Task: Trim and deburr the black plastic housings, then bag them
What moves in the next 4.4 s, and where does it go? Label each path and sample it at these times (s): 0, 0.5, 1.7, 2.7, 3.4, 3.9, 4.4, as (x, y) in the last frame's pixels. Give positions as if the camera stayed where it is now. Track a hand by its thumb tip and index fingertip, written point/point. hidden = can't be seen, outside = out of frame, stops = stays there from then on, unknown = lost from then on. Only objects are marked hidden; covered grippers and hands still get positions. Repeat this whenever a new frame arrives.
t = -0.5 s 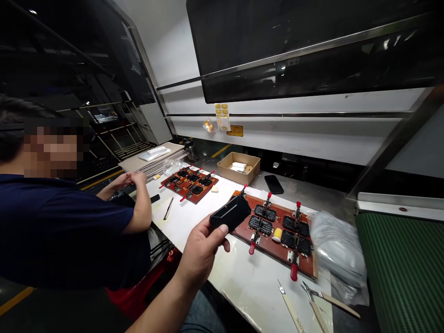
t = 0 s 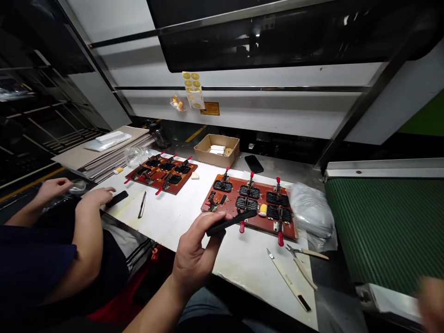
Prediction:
black plastic housing: (232, 222) (173, 211) (207, 211) (207, 211) hidden hidden hidden
black plastic housing: hidden hidden (234, 284) (218, 195) stops
left hand: (219, 234)/(222, 216) (175, 222)/(170, 216) (229, 280)/(232, 255) unknown

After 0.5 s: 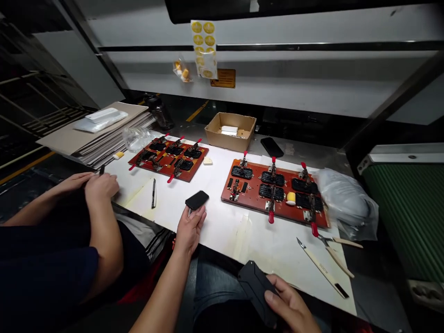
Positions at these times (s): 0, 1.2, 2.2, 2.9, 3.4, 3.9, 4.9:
black plastic housing: (197, 200) (248, 204) (248, 204) hidden hidden hidden hidden
black plastic housing: hidden (273, 276) (240, 182) stops
black plastic housing: (271, 192) (271, 192) (271, 192) (271, 192) (271, 192) (271, 192) (266, 184)
red-handled toggle clamp: (271, 207) (271, 207) (271, 207) (271, 207) (271, 207) (273, 201) (272, 198)
left hand: (202, 212)/(193, 206) (281, 279)/(272, 249) unknown

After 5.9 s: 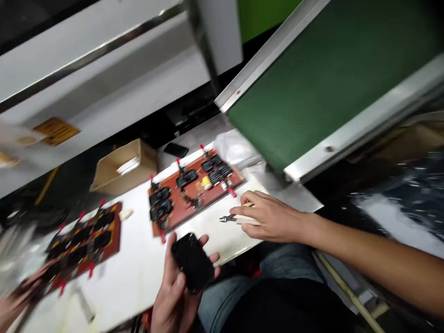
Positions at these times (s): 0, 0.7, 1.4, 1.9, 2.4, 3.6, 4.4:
black plastic housing: (193, 263) (189, 265) (186, 266) (148, 253) (16, 180) (219, 271) (233, 279)
cream-handled flush cutters: (237, 218) (170, 288) (257, 190) stops
cream-handled craft knife: (256, 212) (256, 212) (256, 212) (245, 229) (259, 237) (228, 280) (244, 247)
right hand: (243, 226)/(231, 213) (166, 318)/(171, 303) (254, 200)/(252, 192) (244, 232)/(240, 227) (247, 230)/(242, 222) (229, 284)/(214, 275) (227, 269)/(236, 259)

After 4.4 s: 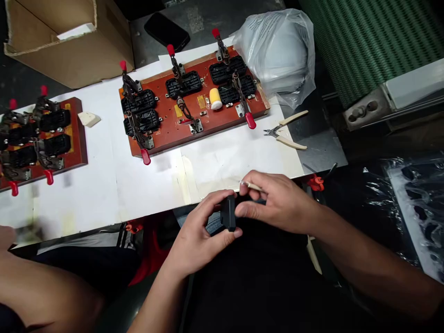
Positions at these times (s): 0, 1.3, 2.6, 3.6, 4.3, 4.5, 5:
black plastic housing: (228, 214) (220, 212) (219, 198) (195, 175) (197, 178) (196, 176) (196, 174)
cream-handled craft knife: (254, 187) (260, 171) (236, 210) (258, 148) (257, 152) stops
yellow and white polishing pad: (216, 99) (216, 99) (216, 99) (216, 99) (212, 140) (204, 162) (208, 162)
left hand: (241, 231)/(235, 194) (229, 221)/(214, 180) (229, 214)/(220, 183) (203, 175)/(182, 162) (206, 190)/(189, 164) stops
right hand: (236, 205)/(244, 196) (236, 188)/(241, 184) (241, 213)/(227, 202) (255, 151)/(247, 141) (202, 149)/(194, 132) (198, 169)/(193, 160) (199, 162)/(195, 156)

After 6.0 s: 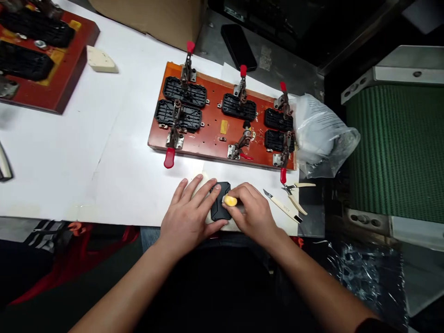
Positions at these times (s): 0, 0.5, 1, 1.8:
yellow and white polishing pad: (230, 201) (243, 220) (236, 185) (236, 203)
right hand: (236, 213)/(235, 211) (235, 214)/(236, 209) (237, 203)/(240, 198) (230, 196)/(238, 194)

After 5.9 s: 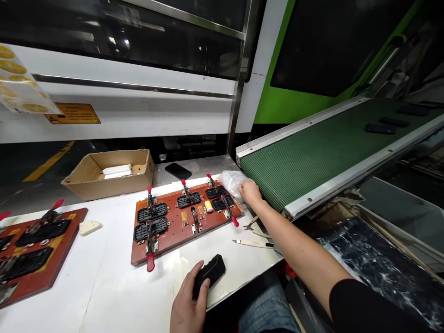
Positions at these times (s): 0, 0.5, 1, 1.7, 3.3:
black plastic housing: (209, 275) (209, 268) (209, 261) (203, 263) (213, 285)
small clear plastic bag: (238, 186) (237, 187) (246, 201) (217, 255) (215, 287)
right hand: (236, 189)/(240, 185) (239, 187)/(242, 188) (248, 202)/(244, 202) (226, 255)/(226, 254) (231, 280)/(230, 278)

